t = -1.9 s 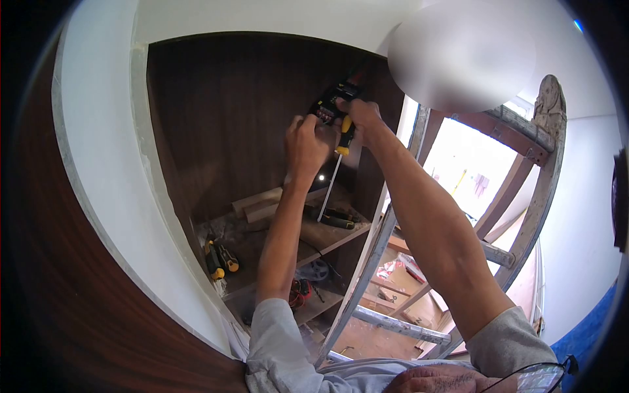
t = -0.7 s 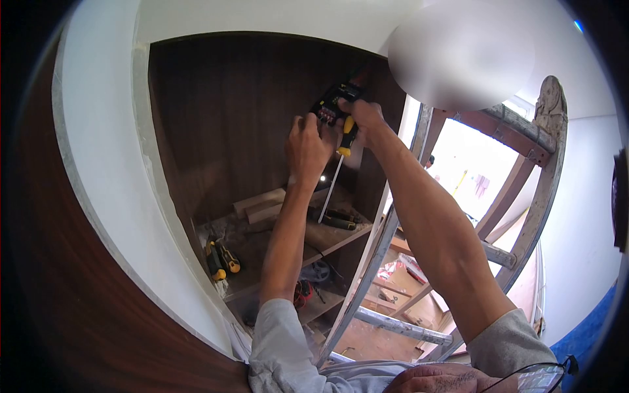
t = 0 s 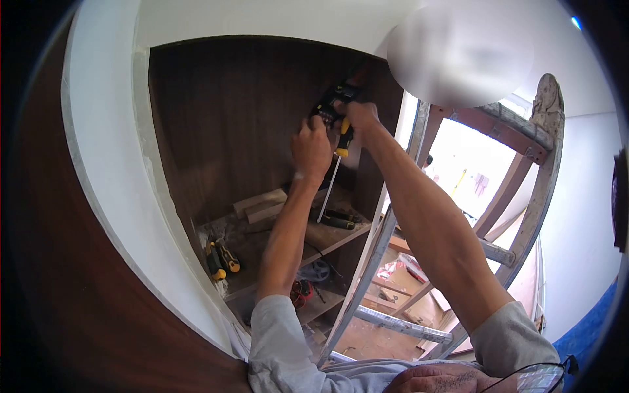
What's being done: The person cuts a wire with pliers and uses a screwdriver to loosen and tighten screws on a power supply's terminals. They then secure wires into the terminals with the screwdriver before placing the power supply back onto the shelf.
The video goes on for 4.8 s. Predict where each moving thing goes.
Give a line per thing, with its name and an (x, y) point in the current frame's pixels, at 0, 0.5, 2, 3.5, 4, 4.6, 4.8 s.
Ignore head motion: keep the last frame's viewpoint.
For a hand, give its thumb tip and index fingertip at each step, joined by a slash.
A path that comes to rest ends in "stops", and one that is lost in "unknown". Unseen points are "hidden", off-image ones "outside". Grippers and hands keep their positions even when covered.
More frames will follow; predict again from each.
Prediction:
long yellow and black screwdriver: (340, 157) (337, 156) (349, 165) (354, 86) stops
left hand: (328, 127)/(317, 122) (316, 121)/(305, 113) (319, 124)/(326, 120) (315, 122)/(320, 117) (318, 119)/(327, 109) stops
right hand: (336, 102)/(340, 109) (337, 100)/(337, 106) (335, 105)/(341, 117) (371, 88)/(370, 63) (381, 86)/(380, 62) (382, 80)/(378, 57) (381, 77)/(375, 57)

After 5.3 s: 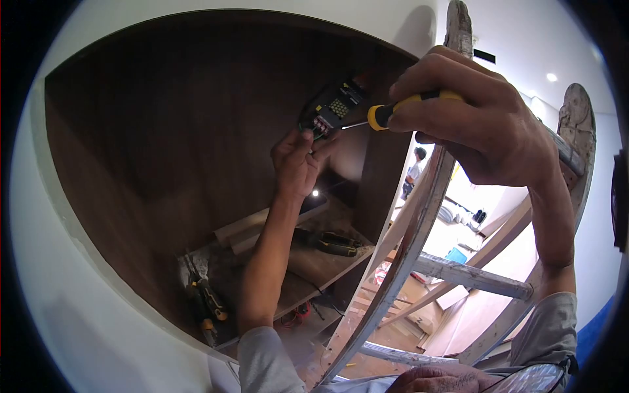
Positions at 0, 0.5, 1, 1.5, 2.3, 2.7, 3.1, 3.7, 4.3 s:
black power supply with wires: (336, 108) (337, 108) (339, 109) (344, 110) (358, 117) (359, 116) (356, 115) (357, 114) (359, 107)
long yellow and black screwdriver: (379, 118) (382, 119) (381, 129) (390, 134) (440, 123) (411, 144) (401, 135) (417, 124) (432, 114)
left hand: (310, 127)/(319, 121) (308, 127)/(319, 120) (310, 127)/(320, 120) (318, 126)/(326, 119) (327, 127)/(334, 120) (303, 113)/(336, 113) (303, 106)/(337, 126) (319, 105)/(343, 125) (326, 109)/(343, 129)
right hand: (423, 120)/(412, 114) (415, 134)/(418, 98) (411, 141)/(403, 119) (415, 145)/(409, 116) (416, 147)/(421, 128) (430, 160)/(430, 137) (432, 160)/(451, 152) (441, 148)/(454, 128) (446, 152)/(449, 132)

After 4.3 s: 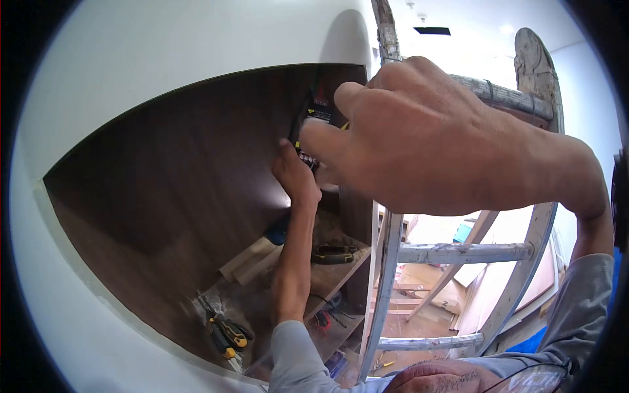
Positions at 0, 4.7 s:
long yellow and black screwdriver: (346, 126) (352, 167)
left hand: (283, 136)/(303, 150) (270, 145)/(309, 132)
right hand: (371, 154)/(365, 137) (366, 196)/(360, 174)

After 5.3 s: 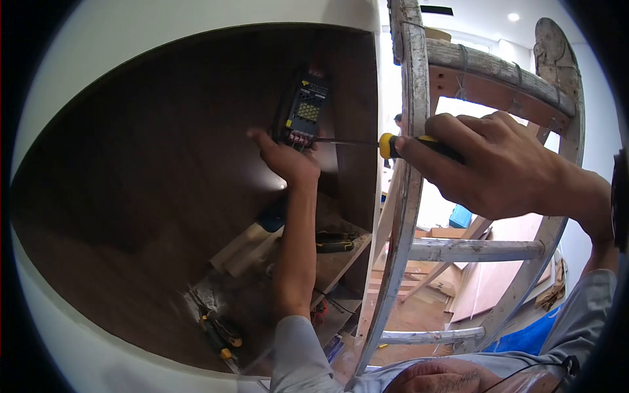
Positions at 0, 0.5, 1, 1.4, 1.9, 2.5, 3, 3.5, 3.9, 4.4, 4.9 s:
long yellow and black screwdriver: (388, 145) (395, 140) (391, 123) (396, 120) (397, 120) (384, 116) (389, 114) (378, 135) (381, 147) (377, 143) (385, 139)
left hand: (246, 129)/(280, 113) (245, 133)/(278, 116) (235, 139)/(282, 111) (231, 146)/(284, 108) (236, 140)/(288, 110) (239, 137)/(289, 113) (238, 138)/(288, 116) (251, 115)/(288, 111) (278, 109)/(299, 114) (276, 114)/(298, 116) (256, 110)/(302, 100)
right hand: (440, 167)/(414, 139) (449, 157)/(419, 128) (443, 134)/(413, 106) (448, 132)/(417, 112) (447, 127)/(415, 117) (437, 132)/(400, 107) (445, 123)/(408, 110) (426, 158)/(402, 128) (440, 169)/(418, 137) (411, 144)/(407, 137) (414, 162)/(414, 142)

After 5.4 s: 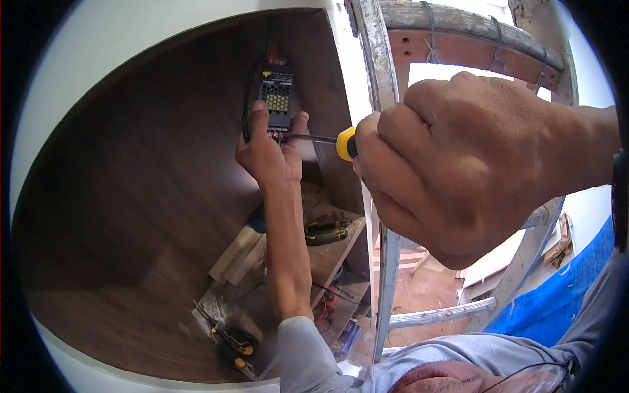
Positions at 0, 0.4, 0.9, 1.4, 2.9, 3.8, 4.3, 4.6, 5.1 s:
long yellow and black screwdriver: (346, 144) (347, 139) (333, 137) (343, 135) (336, 135) (471, 194) (399, 189) (331, 203) (239, 257)
left hand: (259, 100)/(260, 103) (260, 102)/(266, 107) (259, 102)/(265, 103) (256, 101)/(263, 106) (233, 123)/(252, 111) (247, 142)/(245, 149) (369, 213)/(380, 200) (309, 219)/(315, 207) (224, 275)/(222, 265)
right hand: (403, 159)/(397, 142) (405, 158)/(390, 150) (417, 167)/(405, 152) (410, 160)/(390, 137) (379, 147)/(366, 135) (496, 198)/(490, 190) (429, 162)/(415, 174) (480, 190)/(477, 175) (491, 219)/(493, 211)

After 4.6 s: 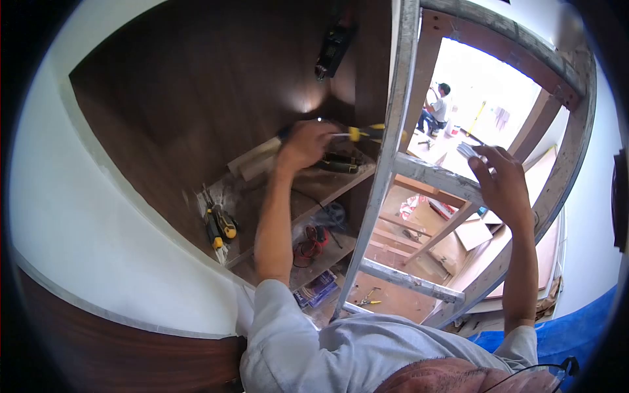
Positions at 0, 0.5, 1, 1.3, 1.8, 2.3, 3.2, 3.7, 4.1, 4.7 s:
black power supply with wires: (334, 49) (334, 49) (334, 49) (334, 49) (334, 49) (334, 49) (334, 49) (334, 49) (336, 49) (346, 46)
long yellow and black screwdriver: (353, 134) (258, 160) (260, 174) stops
left hand: (330, 134)/(338, 127) (241, 166)/(242, 159) (255, 179)/(252, 174) (345, 202)/(336, 176) (394, 208)/(380, 192) (393, 209)/(383, 203) (387, 213)/(384, 208) (352, 180)/(377, 202) (350, 52)/(317, 25) (357, 40)/(335, 23)
right hand: (474, 153)/(479, 148) (480, 186)/(485, 184) (499, 186)/(506, 165) (568, 134)/(575, 122) (566, 147)/(558, 151) (561, 150)/(553, 155) (561, 153)/(556, 155) (564, 151)/(558, 148) (561, 154)/(557, 151) (559, 149)/(563, 137)

